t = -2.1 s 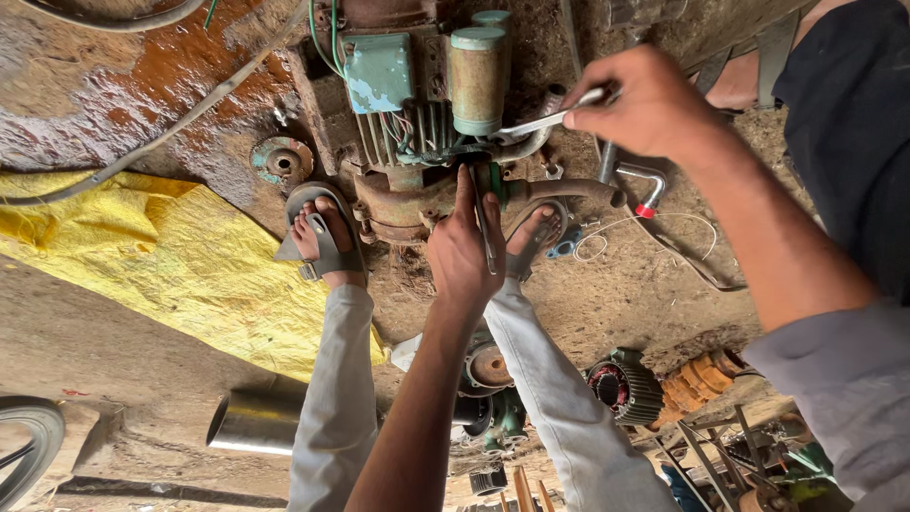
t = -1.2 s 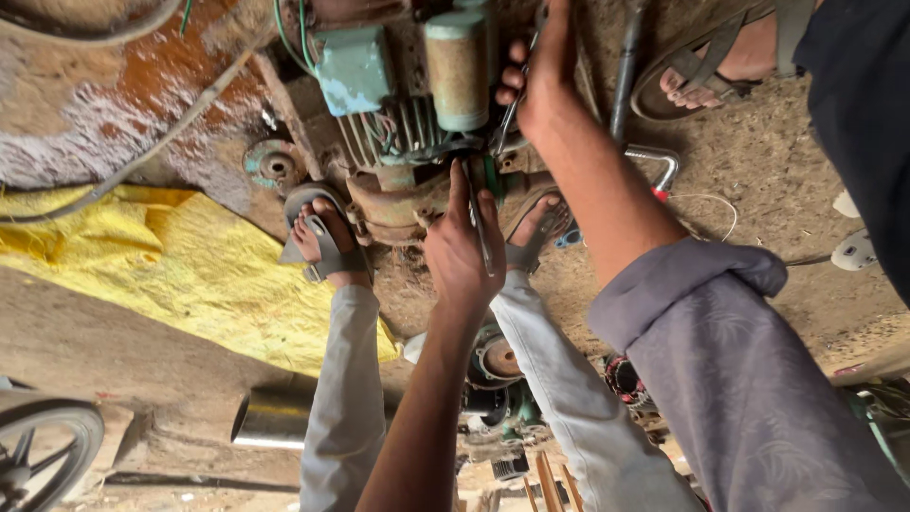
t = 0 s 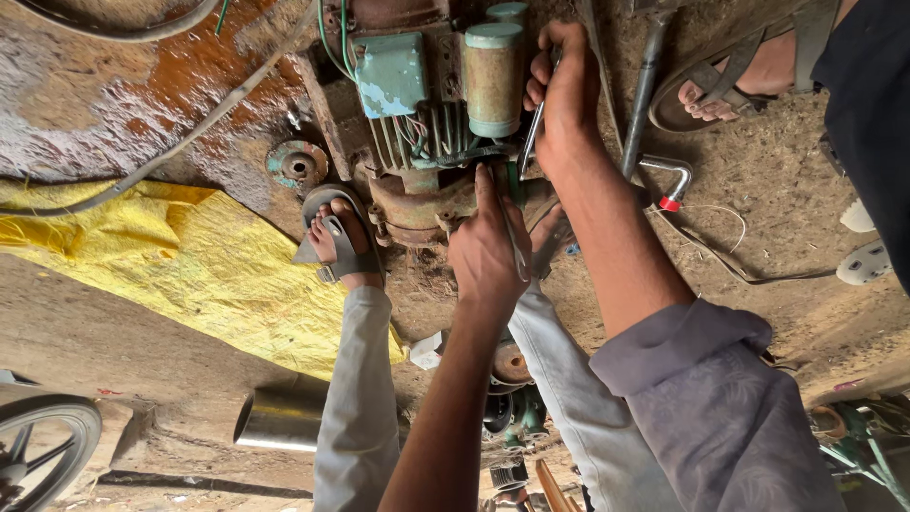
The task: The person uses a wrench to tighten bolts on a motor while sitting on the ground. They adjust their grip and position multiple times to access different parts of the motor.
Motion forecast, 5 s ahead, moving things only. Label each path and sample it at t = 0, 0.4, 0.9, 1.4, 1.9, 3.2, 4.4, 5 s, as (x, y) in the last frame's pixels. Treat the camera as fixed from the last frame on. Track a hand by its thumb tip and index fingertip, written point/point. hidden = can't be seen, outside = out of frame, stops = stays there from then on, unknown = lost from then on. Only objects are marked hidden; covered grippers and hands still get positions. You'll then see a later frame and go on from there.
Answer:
shiny steel wrench: (537, 114) (537, 120) (539, 121) (529, 120) (532, 141) (537, 115) (525, 125) (524, 138)
dull steel open-ended wrench: (513, 239) (520, 243) (515, 234) (528, 250) (517, 251) (517, 251) (471, 200) (471, 202)
left hand: (523, 205)/(474, 174) (552, 207)/(469, 171) (516, 201)/(480, 168) (557, 211)/(533, 180) (540, 189)/(462, 148) (570, 276)/(526, 249) (583, 196)/(558, 222) (572, 161)/(551, 187)
right hand: (558, 36)/(546, 58) (559, 23)/(547, 54) (566, 18)/(553, 53) outside/(547, 43) (556, 16)/(545, 49) outside/(555, 31) (559, 0)/(564, 54) (561, 13)/(571, 63)

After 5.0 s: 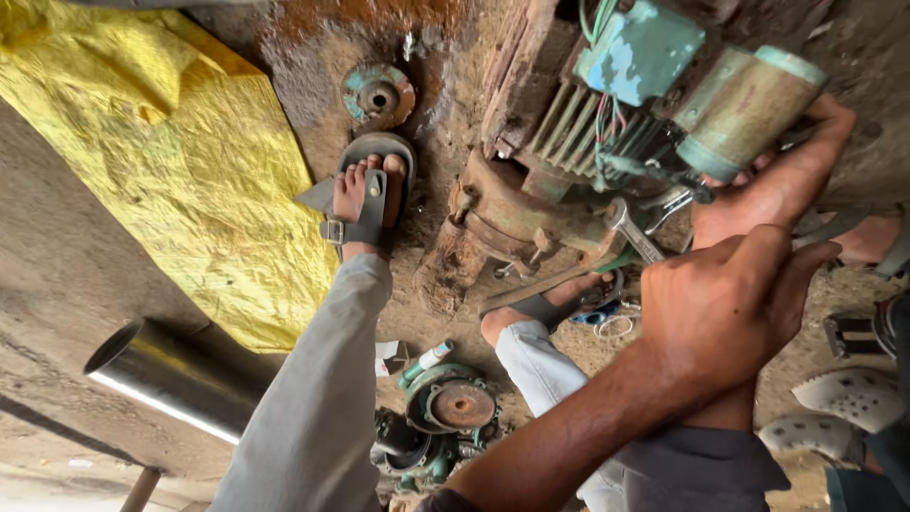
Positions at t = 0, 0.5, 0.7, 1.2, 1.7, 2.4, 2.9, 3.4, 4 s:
left hand: (828, 258)/(769, 273) (867, 230)/(833, 144) outside (742, 383)/(756, 298) outside outside outside outside outside
right hand: (818, 103)/(787, 157) (817, 95)/(791, 128) (818, 99)/(793, 124) outside/(900, 103) (874, 114)/(853, 91) (842, 185)/(893, 119) (745, 136)/(788, 96) (814, 99)/(830, 66) (773, 74)/(779, 49)

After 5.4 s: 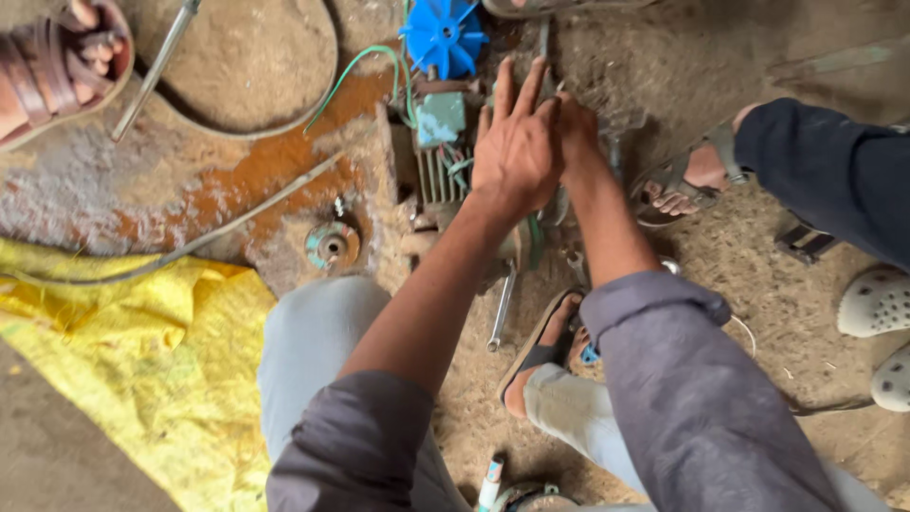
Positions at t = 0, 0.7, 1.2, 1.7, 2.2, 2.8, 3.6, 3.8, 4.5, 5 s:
shiny steel wrench: hidden (563, 164) (561, 166) (559, 169) (554, 163) (551, 158) (541, 162) (538, 156) hidden hidden
dull steel open-ended wrench: hidden hidden (523, 181) (527, 198) (530, 185) (535, 166) (535, 161) (533, 168) (516, 186) (538, 197)
left hand: (553, 133)/(558, 89) (560, 126)/(547, 131) (512, 142)/(555, 112) (526, 157)/(568, 138) (525, 171)/(552, 139) (538, 169)/(546, 145) (528, 209)/(516, 202) (524, 211)/(516, 203) (504, 210)/(517, 193) (512, 215)/(520, 195)
right hand: (559, 91)/(545, 112) (591, 60)/(583, 90) (595, 68)/(583, 97) (597, 68)/(581, 96) (590, 63)/(578, 91) (582, 59)/(572, 87) (570, 59)/(556, 86) (564, 59)/(554, 89) (511, 90)/(524, 117) (537, 122)/(554, 149)

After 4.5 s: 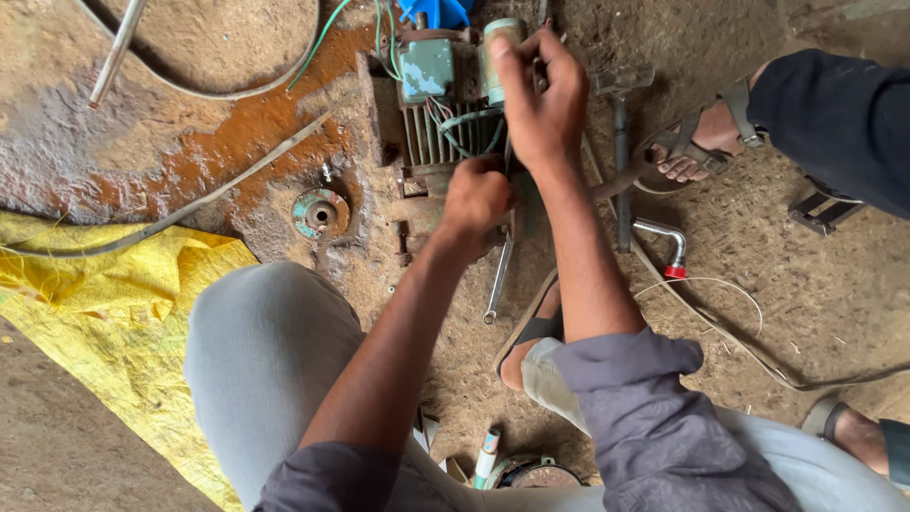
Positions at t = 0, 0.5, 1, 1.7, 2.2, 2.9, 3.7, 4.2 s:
shiny steel wrench: hidden hidden hidden (559, 134) (538, 132) (540, 125) (530, 133) (528, 156)
dull steel open-ended wrench: (509, 154) (531, 166) (524, 181) (525, 181) (520, 190) (515, 186) (509, 203) (512, 204)
left hand: (498, 181)/(513, 162) (506, 185)/(515, 164) (514, 192)/(513, 162) (515, 196)/(514, 170) (525, 199)/(512, 172) (514, 201)/(511, 167) (524, 209)/(510, 162) (515, 184)/(509, 171)
right hand: (499, 44)/(515, 76) (526, 81)/(547, 111) (532, 90)/(525, 124) (608, 5)/(573, 62) outside/(534, 49) (550, 12)/(544, 52) (564, 5)/(539, 38) (542, 58)/(518, 82)

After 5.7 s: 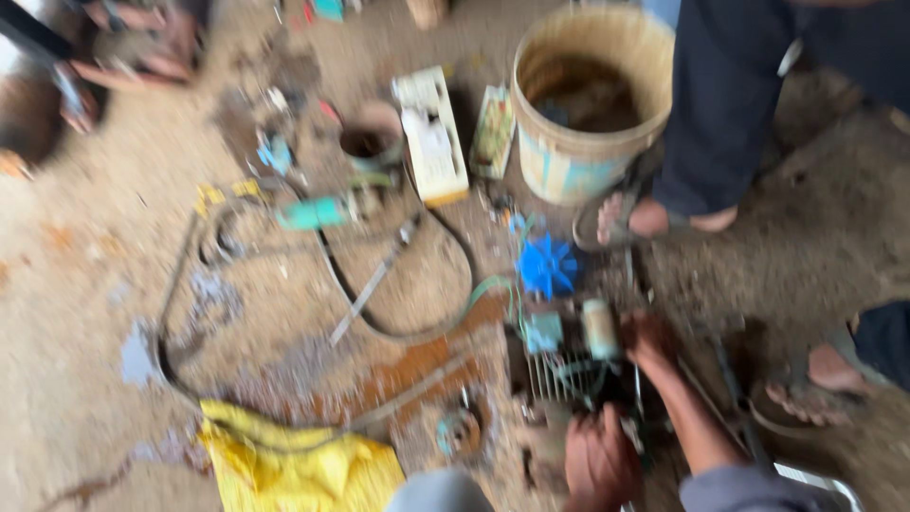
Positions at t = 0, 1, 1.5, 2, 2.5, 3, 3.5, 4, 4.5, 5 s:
shiny steel wrench: (637, 387) (630, 384) (629, 410) (633, 407) (637, 405) (642, 402) (634, 379) (622, 401) (620, 416) (623, 423)
dull steel open-ended wrench: (631, 434) (623, 447) (620, 445) (631, 456) (634, 452) (635, 447) (618, 446) stops
left hand: (624, 439)/(618, 413) (620, 432)/(613, 418) (616, 435)/(612, 416) (614, 434)/(612, 421) (614, 441)/(608, 426) (614, 436)/(611, 422) (612, 423)/(608, 422) stops
right hand: (623, 317)/(630, 327) (637, 312)/(631, 323) (633, 317)/(626, 331) (634, 318)/(621, 336) (641, 321)/(631, 329) (635, 323)/(630, 321) (660, 308)/(644, 326) (631, 324)/(617, 344) (617, 335)/(605, 355) (618, 331)/(604, 352)

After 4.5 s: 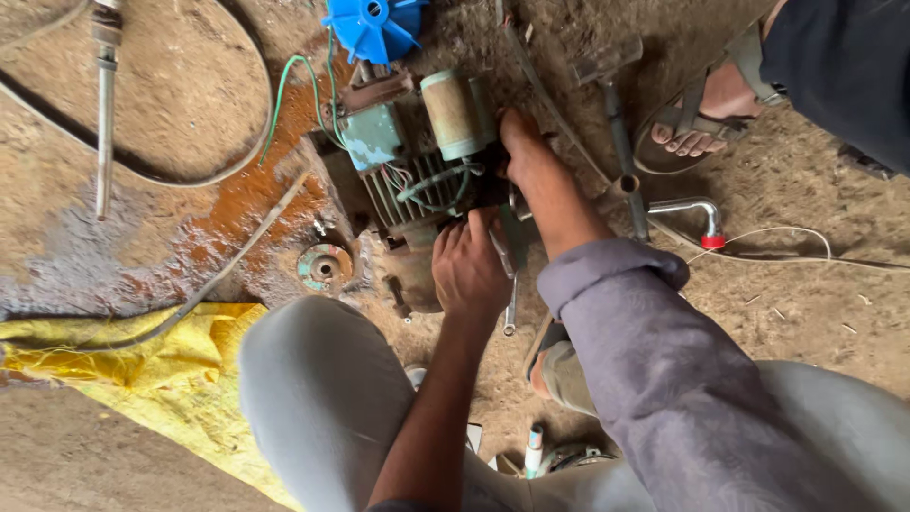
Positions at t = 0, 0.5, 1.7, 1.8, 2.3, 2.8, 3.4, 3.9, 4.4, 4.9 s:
shiny steel wrench: (512, 196) (514, 206) (511, 211) (512, 210) (520, 211) (518, 208) (515, 211) (525, 207) (518, 186) (510, 163)
teal electric pump motor: (412, 185) (412, 189) (416, 190) (415, 190) (423, 186) (422, 187) (414, 187) (420, 185) (414, 194) (399, 170)
right hand: (501, 96)/(489, 127) (500, 91)/(487, 124) (488, 97)/(476, 133) (489, 99)/(477, 134) (500, 86)/(481, 122) (490, 93)/(488, 120) (489, 100)/(497, 98) (491, 107)/(506, 121) (507, 108)/(515, 124) (520, 77)/(509, 100)

